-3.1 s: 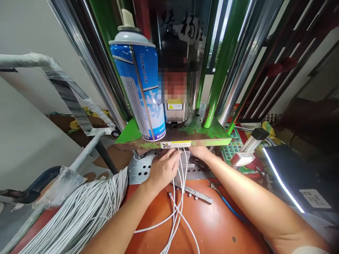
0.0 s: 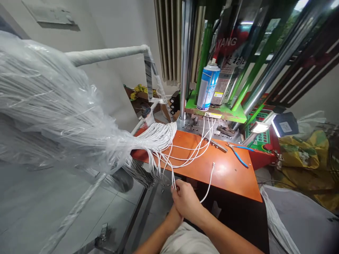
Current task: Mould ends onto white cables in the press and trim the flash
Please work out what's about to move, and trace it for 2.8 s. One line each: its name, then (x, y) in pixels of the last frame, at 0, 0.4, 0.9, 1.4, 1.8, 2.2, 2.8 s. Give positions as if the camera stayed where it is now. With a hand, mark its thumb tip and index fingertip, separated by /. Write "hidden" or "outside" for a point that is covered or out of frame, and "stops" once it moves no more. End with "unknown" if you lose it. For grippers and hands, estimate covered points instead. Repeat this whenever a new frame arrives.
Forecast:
bunch of white cables: (175, 188) (161, 179) (202, 180) (243, 204) (229, 180) (226, 183) (234, 182)
left hand: (190, 200)/(191, 198) (153, 186)/(156, 186) (204, 185)/(210, 171) (247, 211)/(237, 214) (226, 177)/(221, 188) (221, 184)/(212, 189) (234, 185)/(235, 194)
right hand: (173, 186)/(172, 185) (161, 171)/(159, 179) (201, 188)/(197, 187) (258, 203)/(265, 219) (267, 182)/(269, 192) (267, 184)/(269, 192) (259, 187)/(257, 190)

